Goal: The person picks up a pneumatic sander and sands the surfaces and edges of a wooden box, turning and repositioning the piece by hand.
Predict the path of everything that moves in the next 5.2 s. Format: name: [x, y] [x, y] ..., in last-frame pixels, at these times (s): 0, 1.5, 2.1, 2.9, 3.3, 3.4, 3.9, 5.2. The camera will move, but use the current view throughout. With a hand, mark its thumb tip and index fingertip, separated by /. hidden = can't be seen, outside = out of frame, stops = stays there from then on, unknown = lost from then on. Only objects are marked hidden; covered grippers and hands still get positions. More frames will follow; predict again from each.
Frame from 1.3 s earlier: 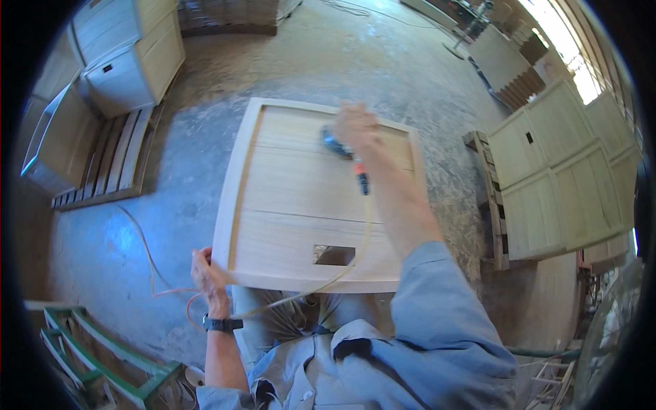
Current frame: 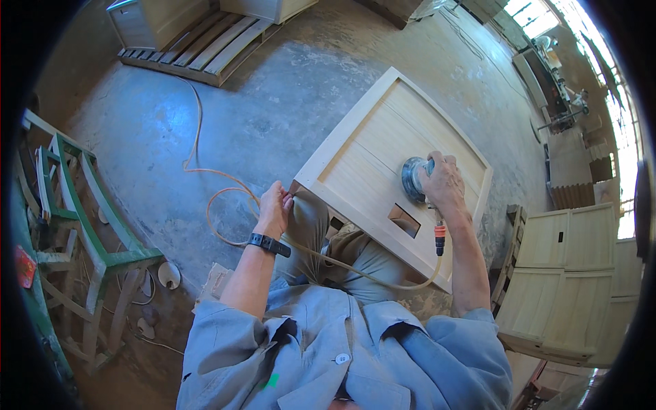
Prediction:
blue pneumatic orbital sander: [418, 179] [316, 208] [435, 276] [315, 192] [288, 182] [287, 179] [306, 141] [309, 164]
thin yellow-orange air hose: [333, 261] [321, 264] [293, 266] [319, 264] [313, 258] [313, 258] [316, 254] [317, 253]
left hand: [277, 180]/[282, 186] [264, 203]/[271, 204] [270, 193]/[275, 194] [267, 202]/[270, 204] [266, 203]/[270, 204] [265, 203]/[269, 205] [262, 204]/[266, 205] [262, 208]/[265, 209]
right hand: [420, 170]/[429, 158] [322, 206]/[323, 186] [440, 274]/[452, 264] [319, 189]/[324, 175] [291, 172]/[295, 156] [290, 171]/[295, 155] [307, 127]/[315, 113] [314, 149]/[318, 134]

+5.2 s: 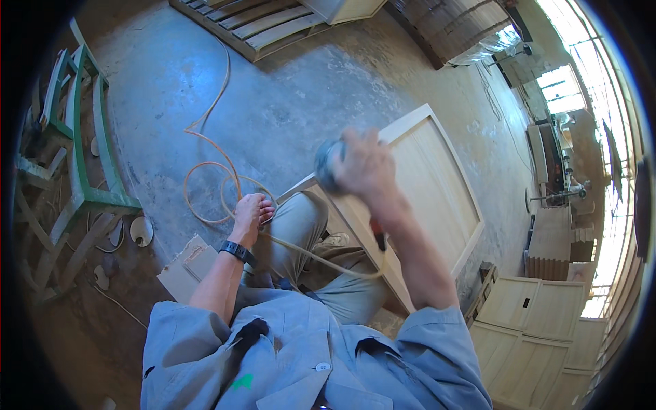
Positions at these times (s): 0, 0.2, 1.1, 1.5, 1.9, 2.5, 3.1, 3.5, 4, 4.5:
blue pneumatic orbital sander: [332, 166] [316, 182] [379, 139] [326, 171] [319, 189] [361, 149] [393, 138] [310, 187] [417, 165] [449, 308]
thin yellow-orange air hose: [308, 254] [307, 258] [316, 247] [315, 255] [314, 260] [323, 256] [327, 249] [317, 256] [326, 253] [313, 281]
left hand: [263, 194]/[264, 196] [261, 194]/[263, 196] [264, 195]/[265, 197] [264, 197]/[265, 198] [267, 195]/[268, 198] [269, 195]/[270, 199] [269, 195]/[270, 198] [266, 195]/[268, 197] [264, 193]/[267, 196] [307, 175]/[314, 176]
right hand: [342, 154]/[351, 141] [326, 171]/[335, 155] [381, 121]/[387, 117] [335, 161]/[341, 146] [326, 186]/[334, 169] [369, 134]/[377, 126] [396, 120]/[405, 114] [318, 181]/[322, 165] [425, 150]/[435, 146] [463, 303]/[472, 302]

